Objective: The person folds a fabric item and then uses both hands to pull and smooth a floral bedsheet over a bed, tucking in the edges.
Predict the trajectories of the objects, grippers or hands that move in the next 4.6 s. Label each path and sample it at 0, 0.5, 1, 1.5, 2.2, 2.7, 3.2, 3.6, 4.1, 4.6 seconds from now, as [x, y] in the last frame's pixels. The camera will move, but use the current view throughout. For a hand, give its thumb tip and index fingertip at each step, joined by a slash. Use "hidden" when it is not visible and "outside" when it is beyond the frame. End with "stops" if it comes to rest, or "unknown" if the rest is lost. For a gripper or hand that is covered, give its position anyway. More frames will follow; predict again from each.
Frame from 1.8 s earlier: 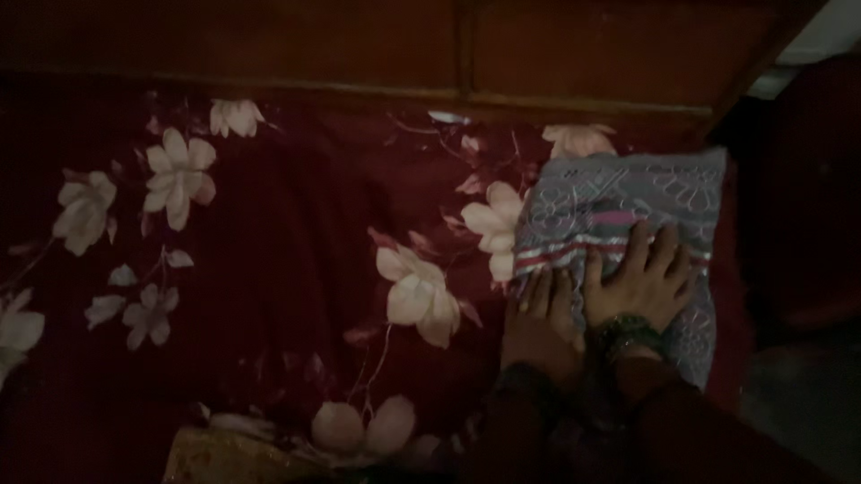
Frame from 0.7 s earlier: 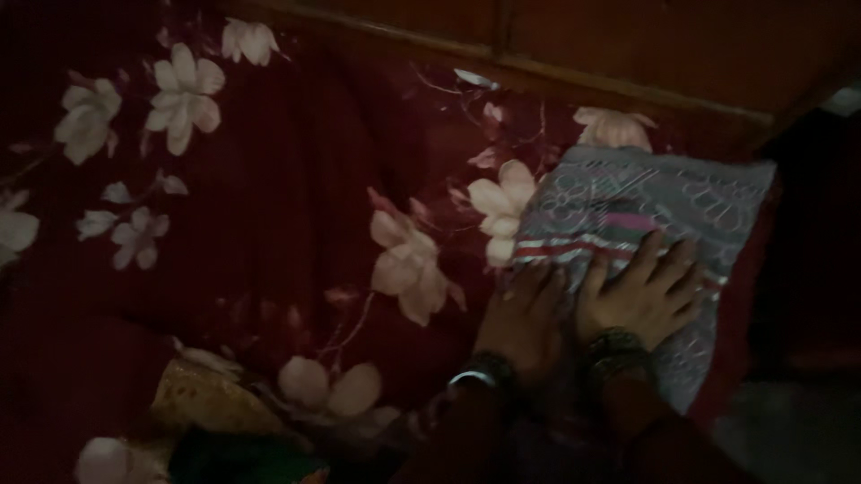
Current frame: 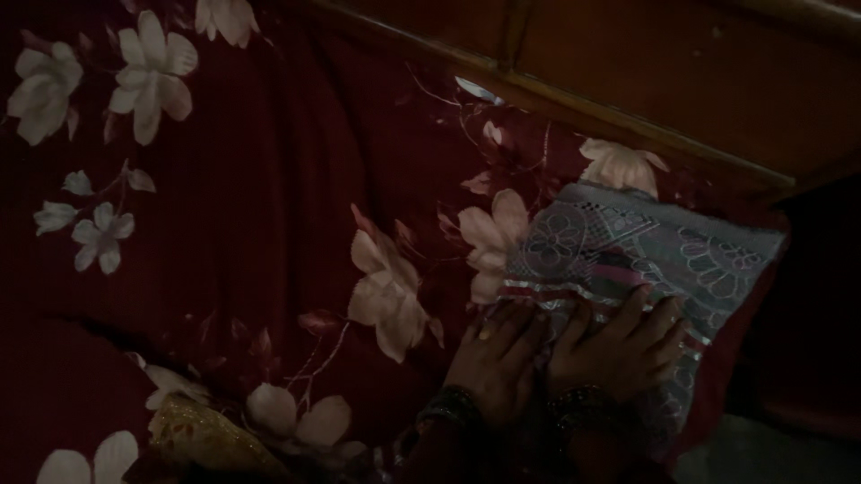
grey patterned cloth with red stripes: [630, 316] [630, 316] [630, 316] [623, 352] hidden hidden hidden hidden hidden hidden
left hand: [531, 365]/[546, 316] [534, 361]/[550, 311] [534, 355]/[547, 311] [569, 483]/[522, 389] unknown
right hand: [588, 297]/[648, 286] [600, 288]/[663, 276] [589, 284]/[667, 274] [598, 327]/[650, 288] unknown

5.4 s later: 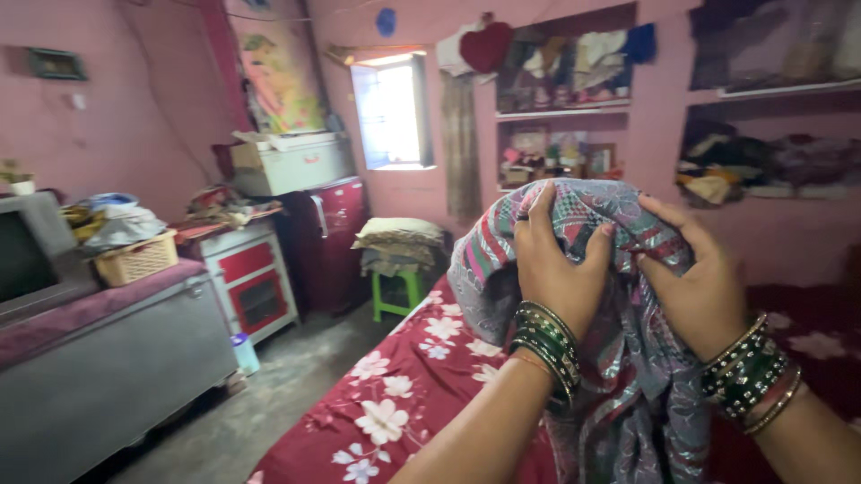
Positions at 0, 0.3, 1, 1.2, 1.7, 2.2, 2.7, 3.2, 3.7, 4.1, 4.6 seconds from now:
grey patterned cloth with red stripes: [605, 302] [458, 303] [227, 292] [216, 269] [194, 233] [133, 211] [117, 212] [168, 201] [220, 192] [245, 185] [276, 179]
left hand: [607, 227]/[545, 183] [447, 231]/[392, 196] [216, 234]/[165, 204] [206, 217]/[158, 193] [183, 193]/[141, 171] [121, 175]/[89, 157] [109, 180]/[86, 164] [164, 175]/[146, 160] [217, 170]/[204, 158] [245, 166]/[237, 153] [276, 160]/[271, 148]
right hand: [637, 259]/[643, 202] [484, 255]/[481, 201] [255, 252]/[244, 208] [242, 231]/[231, 193] [214, 207]/[205, 174] [151, 189]/[142, 161] [136, 191]/[129, 167] [182, 184]/[179, 163] [234, 179]/[232, 161] [260, 173]/[256, 157] [291, 169]/[290, 154]

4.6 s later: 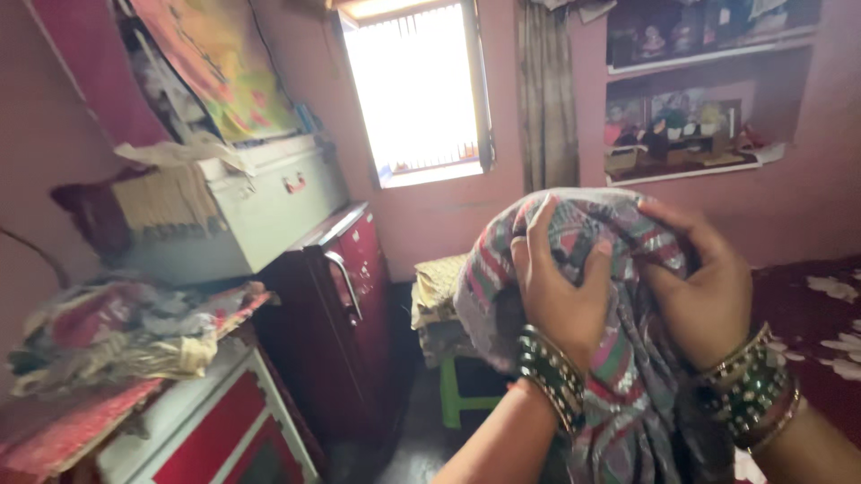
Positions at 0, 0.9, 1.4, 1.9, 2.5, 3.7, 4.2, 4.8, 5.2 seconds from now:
grey patterned cloth with red stripes: [605, 316] [487, 190] [414, 179] [414, 173] [418, 247] [424, 255] [390, 237] stops
left hand: [606, 244]/[549, 196] [509, 179]/[486, 155] [435, 173]/[417, 154] [423, 168]/[408, 156] [405, 245]/[394, 247] [424, 248]/[415, 234] [437, 197]/[431, 184] [496, 181]/[499, 163] [578, 192]/[589, 168]
right hand: [645, 262]/[646, 206] [534, 190]/[536, 160] [457, 182]/[455, 159] [438, 171]/[432, 154] [429, 240]/[417, 232] [435, 268]/[442, 252] [442, 206]/[451, 192] [506, 188]/[520, 168] [588, 197]/[616, 175]

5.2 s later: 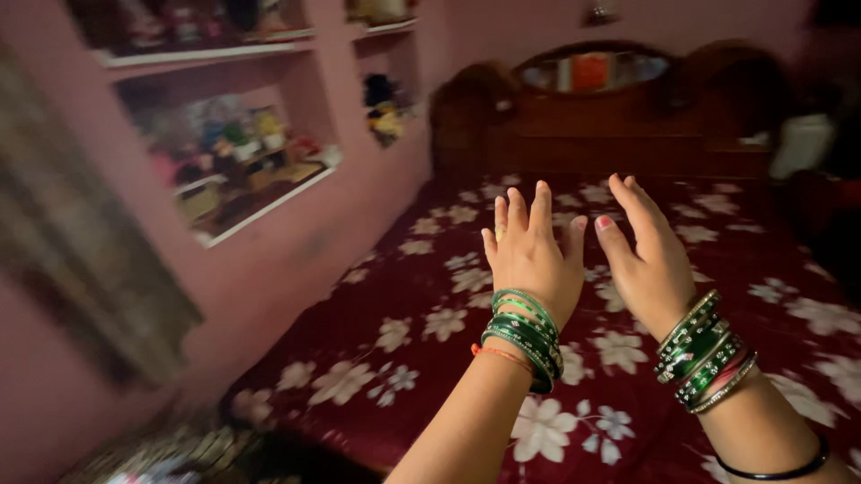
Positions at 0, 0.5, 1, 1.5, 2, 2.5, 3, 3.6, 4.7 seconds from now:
left hand: [579, 220]/[538, 183] [803, 227]/[752, 179] outside outside unknown
right hand: [601, 221]/[616, 176] outside outside outside unknown

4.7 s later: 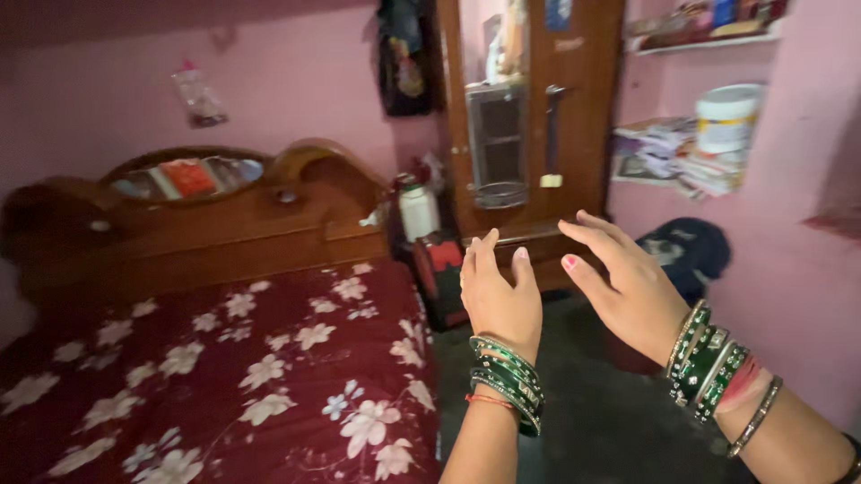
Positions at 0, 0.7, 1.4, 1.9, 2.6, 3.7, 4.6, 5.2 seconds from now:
left hand: [521, 250]/[491, 228] [409, 166]/[391, 160] [374, 153]/[361, 151] [352, 161]/[339, 161] [321, 226]/[311, 228] [320, 403]/[303, 405] [389, 360]/[383, 346] [321, 377]/[303, 379]
right hand: [570, 262]/[566, 223] [453, 171]/[448, 155] [405, 160]/[400, 151] [378, 169]/[371, 164] [349, 205]/[341, 202] [332, 389]/[317, 385] [350, 350]/[341, 347] [368, 320]/[363, 313]

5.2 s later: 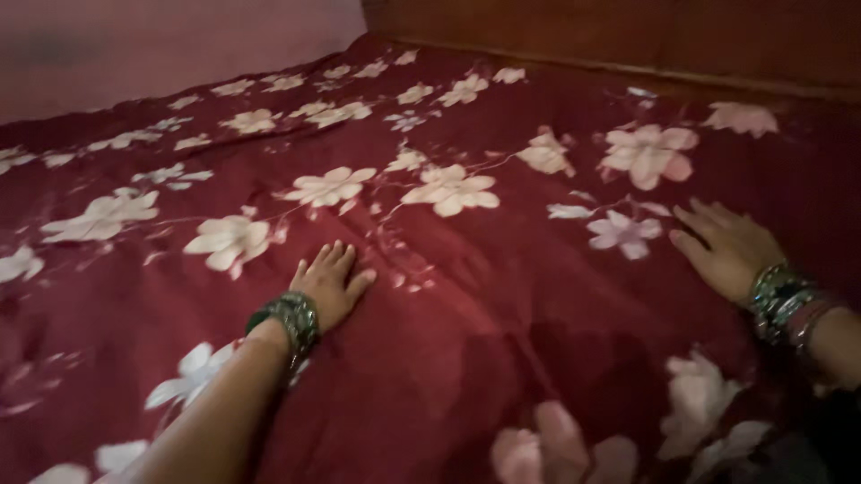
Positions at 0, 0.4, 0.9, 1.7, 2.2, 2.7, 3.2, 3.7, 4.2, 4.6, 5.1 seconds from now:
left hand: [376, 273]/[351, 243] [658, 246]/[615, 213] [681, 186]/[639, 175] [738, 224]/[711, 194] [737, 219]/[708, 196] [732, 215]/[707, 196] [729, 214]/[701, 196] [734, 211]/[701, 198] [739, 232]/[708, 215] [786, 385]/[782, 295] outside/[727, 436]
right hand: [668, 233]/[673, 202] [714, 223]/[709, 211] [828, 234]/outside outside outside outside outside outside/[814, 328] [804, 341]/[759, 334] [785, 367]/[742, 358] [782, 380]/[710, 360]

